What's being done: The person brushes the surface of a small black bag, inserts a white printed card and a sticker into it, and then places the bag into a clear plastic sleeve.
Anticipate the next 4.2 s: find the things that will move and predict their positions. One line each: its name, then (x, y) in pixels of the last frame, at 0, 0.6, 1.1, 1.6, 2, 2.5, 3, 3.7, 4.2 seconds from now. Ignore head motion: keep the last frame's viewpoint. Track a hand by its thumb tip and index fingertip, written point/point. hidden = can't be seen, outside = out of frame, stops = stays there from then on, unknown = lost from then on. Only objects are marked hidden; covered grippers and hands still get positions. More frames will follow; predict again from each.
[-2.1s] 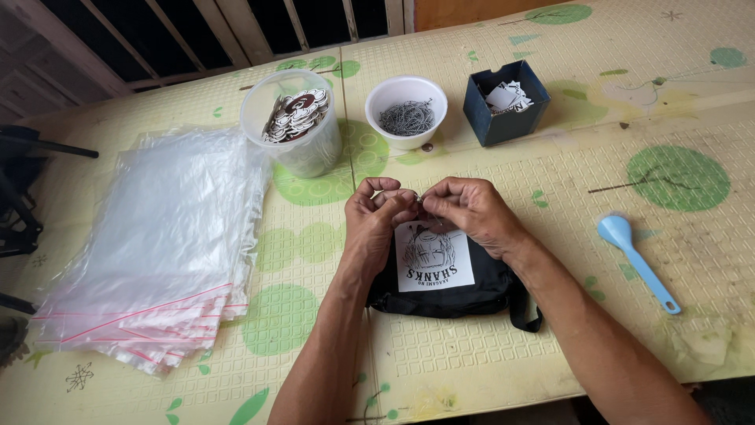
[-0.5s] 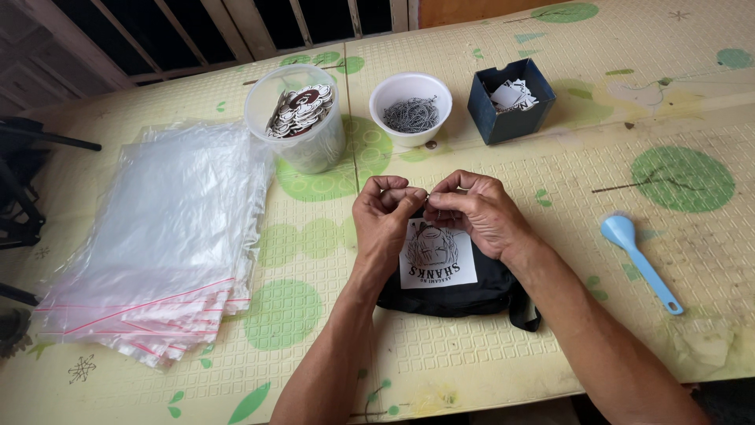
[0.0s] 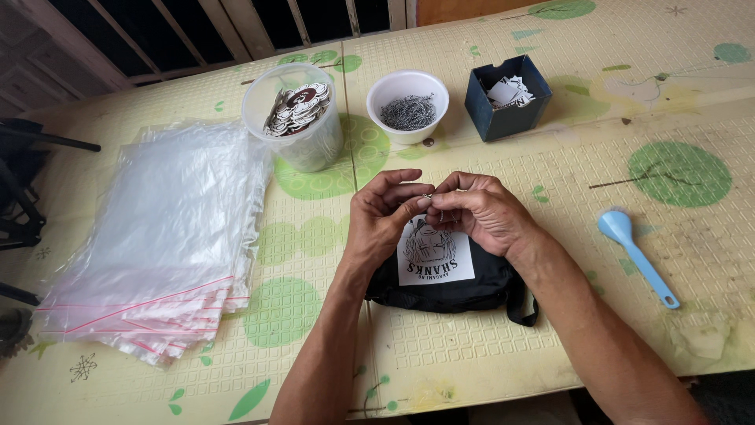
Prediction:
small metal ball chain: (431, 201) (443, 215) (469, 297) (490, 383) (532, 363) (515, 304) (516, 305) (499, 291) (495, 294)
left hand: (429, 201)/(419, 171) (442, 207)/(429, 189) (462, 290)/(444, 270) (484, 379)/(467, 358) (495, 346)/(487, 330) (490, 311)/(486, 294) (499, 305)/(502, 285) (486, 288)/(484, 275) (487, 287)/(488, 276)
right hand: (432, 198)/(436, 196) (441, 208)/(444, 209) (461, 307)/(461, 290) (500, 393)/(496, 387) (535, 367)/(534, 365) (521, 309)/(521, 320) (521, 308)/(520, 316) (515, 296)/(512, 302) (509, 299)/(510, 307)

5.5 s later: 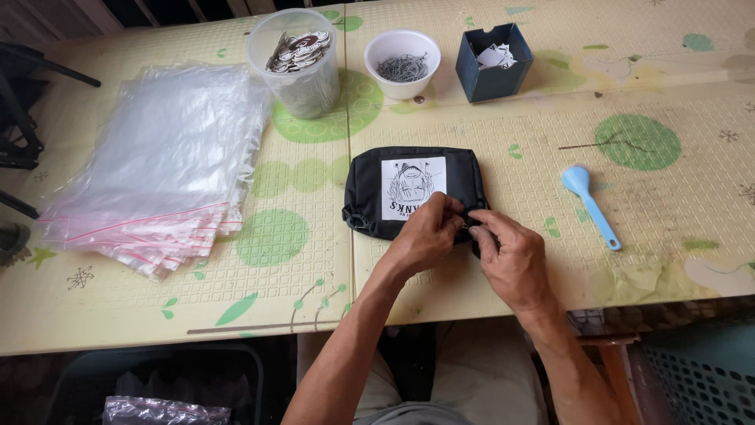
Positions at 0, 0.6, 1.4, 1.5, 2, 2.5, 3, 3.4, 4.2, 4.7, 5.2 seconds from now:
left hand: (459, 224)/(460, 213) (457, 219)/(460, 210) (460, 222)/(461, 205) (464, 222)/(464, 206) (464, 220)/(464, 210) (460, 219)/(462, 214) (458, 217)/(461, 213) (466, 217)/(461, 209) (444, 192)/(438, 180) (284, 41)/(265, 25) outside

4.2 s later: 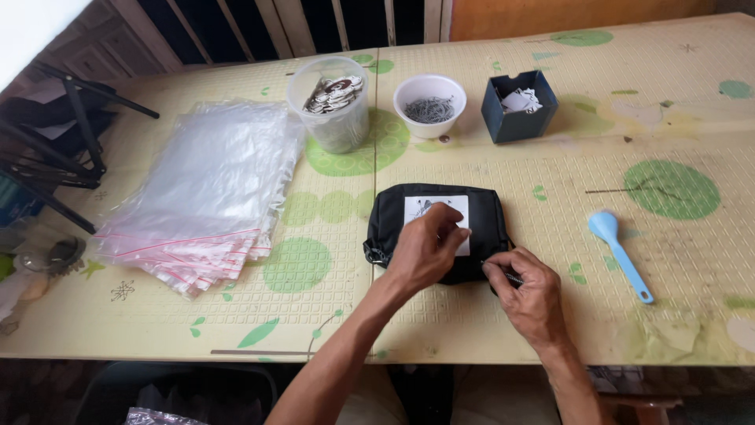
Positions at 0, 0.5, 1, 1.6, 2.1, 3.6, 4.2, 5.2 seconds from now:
skull and crossbones paper tag: hidden hidden (314, 51) (473, 236) (487, 255) (478, 247) (483, 253) (478, 264)
left hand: (465, 233)/(460, 220) (322, 86)/(306, 73) (296, 42)/(302, 53) (460, 248)/(476, 232) (464, 264)/(489, 248) (473, 252)/(481, 245) (478, 259)/(483, 254) (477, 259)/(478, 243)

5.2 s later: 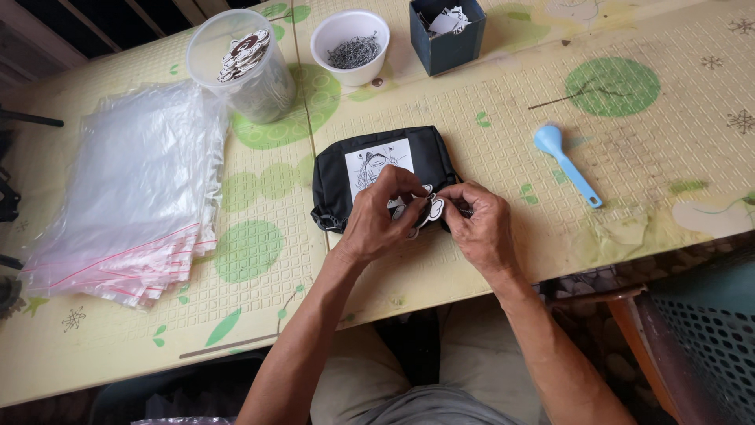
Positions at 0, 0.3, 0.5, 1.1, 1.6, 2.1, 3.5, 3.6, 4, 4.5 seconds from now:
small metal ball chain: (434, 196) (435, 195) (434, 195) (435, 195) (436, 197) (436, 197) (431, 202) (433, 203) (437, 204) (442, 209)
skull and crossbones paper tag: (425, 209) (425, 208) (426, 208) (426, 210) (429, 211) (431, 211) (419, 196) stops
left hand: (422, 203)/(418, 187) (426, 199)/(424, 178) (424, 201)/(428, 177) (421, 201)/(438, 171) (428, 202)/(442, 166) (431, 198)/(434, 187) (433, 216)/(433, 201) (431, 213)/(433, 202) (430, 209)/(432, 203) (427, 204)/(430, 202)

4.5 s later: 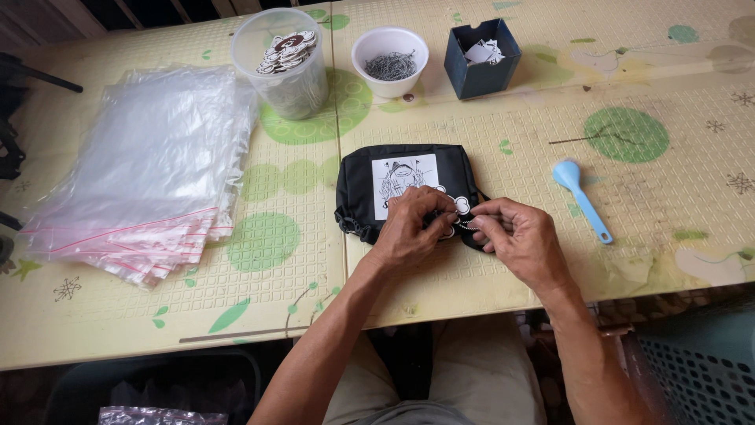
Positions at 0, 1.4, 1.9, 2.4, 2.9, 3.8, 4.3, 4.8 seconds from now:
right hand: (477, 218)/(473, 215) (466, 223)/(467, 225) (465, 222)/(468, 226) (463, 225)/(464, 223) (470, 230)/(472, 224) (473, 217)/(477, 204) (461, 215)/(459, 215) (465, 218)/(463, 217)

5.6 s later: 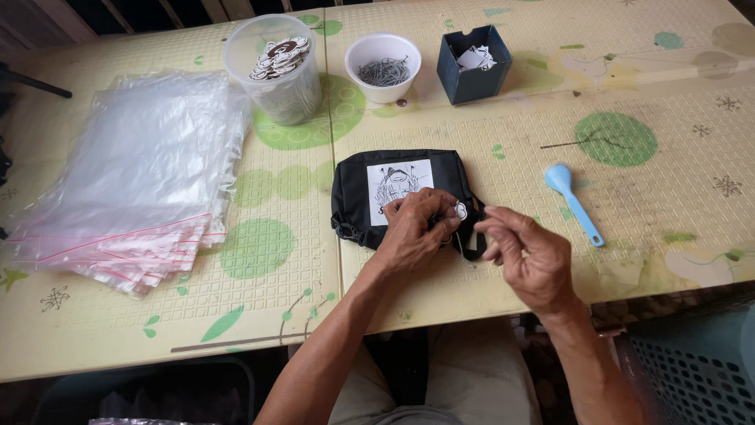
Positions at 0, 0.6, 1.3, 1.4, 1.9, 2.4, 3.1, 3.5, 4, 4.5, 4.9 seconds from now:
small metal ball chain: (459, 240) (453, 243) (472, 208) (468, 211) (459, 216) (457, 225) (456, 227) (455, 227) (454, 230) (464, 228) (461, 230)
left hand: (455, 223)/(451, 223) (457, 225)/(453, 220) (456, 230)/(452, 225) (454, 231)/(451, 226) (452, 225)/(448, 223) (451, 231)/(451, 225) (446, 226)/(448, 225) (433, 224)/(434, 216) (433, 223)/(433, 212) (405, 204)/(402, 192) (351, 198)/(338, 175)
right hand: (491, 228)/(485, 211) (463, 230)/(459, 236) (466, 223)/(473, 220) (462, 224)/(465, 223) (466, 225)/(461, 223) (467, 225)/(457, 226) (461, 227)/(455, 225) (464, 233)/(462, 231) (462, 235)/(459, 235) (467, 233)/(474, 223) (489, 144)/(488, 138)

